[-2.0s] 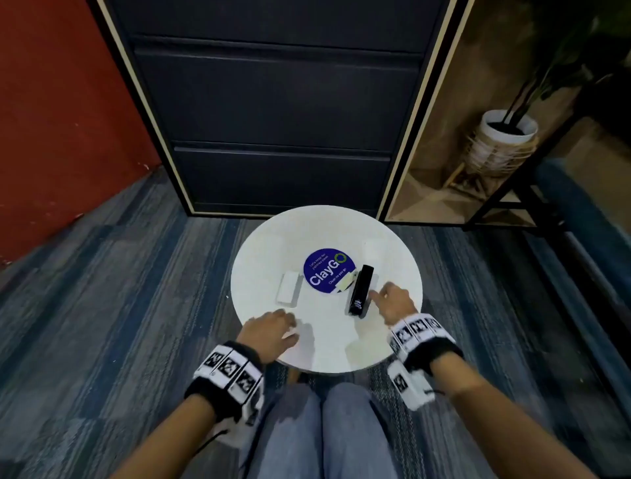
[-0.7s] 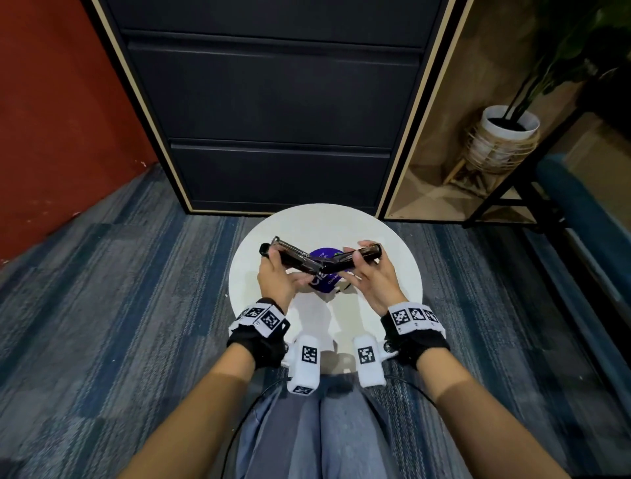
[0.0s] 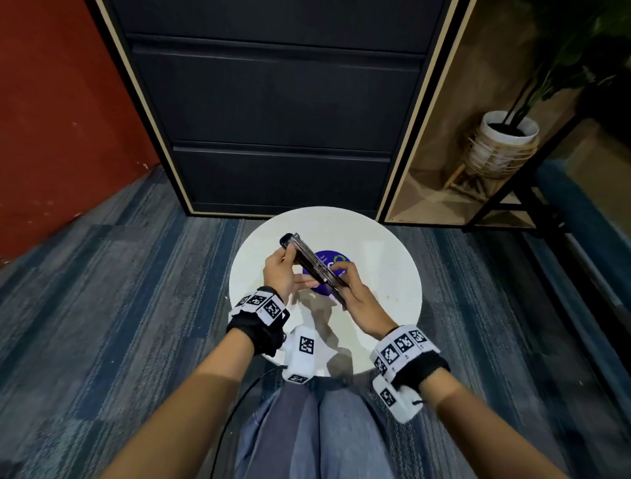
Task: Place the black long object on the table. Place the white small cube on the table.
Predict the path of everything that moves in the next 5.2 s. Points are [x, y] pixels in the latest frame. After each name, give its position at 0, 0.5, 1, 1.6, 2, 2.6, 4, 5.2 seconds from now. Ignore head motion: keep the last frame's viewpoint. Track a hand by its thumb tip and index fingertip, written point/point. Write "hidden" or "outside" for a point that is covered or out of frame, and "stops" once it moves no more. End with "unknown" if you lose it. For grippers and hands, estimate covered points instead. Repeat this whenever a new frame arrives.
black stapler: [319, 270] [333, 259] [344, 262] [342, 272] stops
small white staple box: hidden hidden [289, 285] [303, 279] [310, 286] [306, 284] [309, 283] [317, 284]
left hand: [293, 243]/[304, 253] [294, 276]/[295, 269] [297, 294]/[278, 282] [300, 294]/[302, 279] [305, 296]/[308, 280] [296, 294]/[305, 278] [310, 289]/[308, 278] [327, 302]/[321, 269]
right hand: [337, 287]/[330, 271] [340, 278]/[345, 270] [344, 282]/[357, 276] [303, 283]/[306, 268] [301, 294]/[309, 278] [311, 284]/[313, 274] [333, 284]/[323, 277] [313, 296]/[319, 275]

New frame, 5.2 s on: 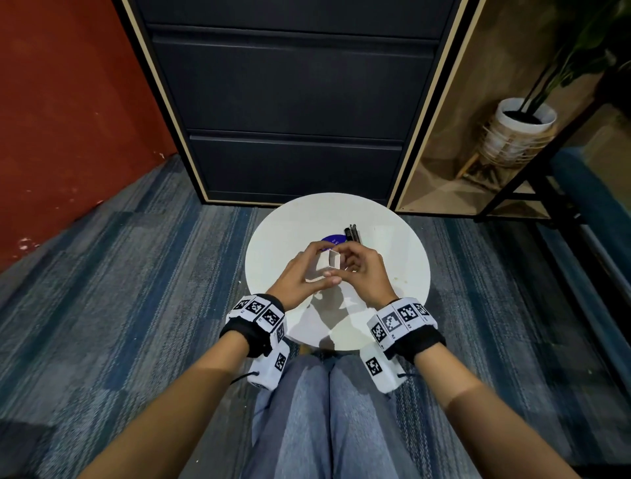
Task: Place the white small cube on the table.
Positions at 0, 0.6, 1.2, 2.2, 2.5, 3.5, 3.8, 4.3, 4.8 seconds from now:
small white staple box: [329, 260] [321, 259] [322, 258] [327, 261] [324, 267] [325, 262] [323, 264] [321, 265] [324, 279]
silver strip of staples: hidden hidden [339, 256] [336, 253] [346, 251] hidden hidden hidden [345, 279]
left hand: [339, 278]/[333, 248] [327, 268]/[331, 246] [333, 268]/[330, 248] [337, 268]/[332, 253] [333, 278]/[324, 251] [327, 265]/[323, 258] [329, 271]/[325, 259] [332, 273]/[329, 254] [328, 283]/[329, 274]
right hand: [325, 273]/[331, 253] [333, 266]/[331, 261] [339, 263]/[343, 260] [345, 251]/[345, 252] [359, 245]/[359, 246] [335, 260]/[331, 265] [330, 261]/[330, 259] [330, 259]/[327, 259] [352, 279]/[352, 264]

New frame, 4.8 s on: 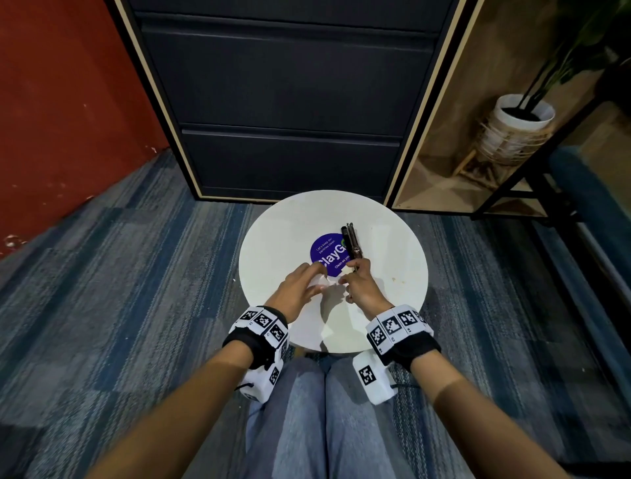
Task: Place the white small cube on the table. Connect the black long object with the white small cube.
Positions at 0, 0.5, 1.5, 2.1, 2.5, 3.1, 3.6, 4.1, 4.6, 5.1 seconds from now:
black stapler: [353, 245] [353, 245] [361, 251] [352, 273] [351, 274] [350, 274] [351, 281] [341, 283] [335, 280] [332, 280]
small white staple box: [319, 281] hidden hidden hidden hidden hidden hidden [293, 312] stops
silver strip of staples: [341, 281] [342, 285] [349, 290] [357, 286] [362, 280] [363, 279] [366, 281] [368, 279] [312, 279] [310, 279]
left hand: [324, 285]/[325, 275] [305, 274]/[296, 267] [333, 266]/[337, 259] [319, 281]/[325, 272] [319, 281]/[323, 275] [317, 282]/[321, 275] [319, 283]/[320, 275] [294, 286]/[292, 277] [301, 287]/[300, 279] [302, 286]/[300, 279]
right hand: [349, 280]/[349, 265] [340, 286]/[350, 272] [356, 294]/[355, 292] [367, 294]/[366, 287] [375, 286]/[370, 281] [374, 287]/[372, 280] [376, 287]/[375, 284] [379, 286]/[377, 280] [322, 283]/[321, 277] [320, 285]/[317, 277]

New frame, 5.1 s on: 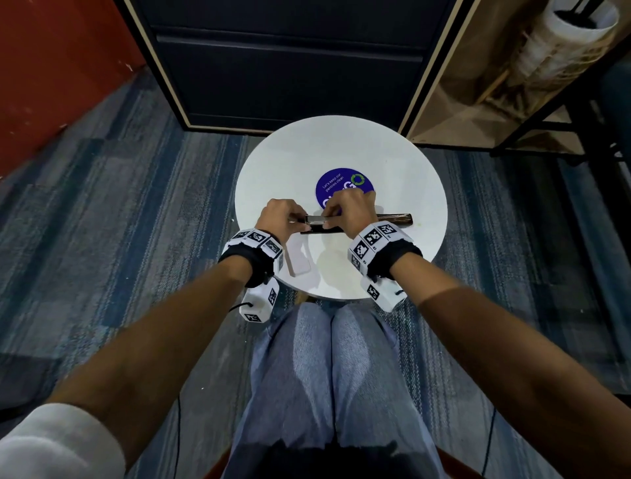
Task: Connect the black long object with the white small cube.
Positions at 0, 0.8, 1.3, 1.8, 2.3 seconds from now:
black stapler: [347, 223] [353, 223] [339, 220] [316, 223] [344, 226]
left hand: [307, 228]/[305, 220] [307, 227]/[306, 220] [308, 227]/[305, 218] [300, 228]/[297, 218] [308, 280]/[287, 229]
right hand: [327, 227]/[324, 219] [399, 235]/[396, 216] [359, 211]/[359, 181] [320, 229]/[315, 222] [365, 240]/[353, 221]

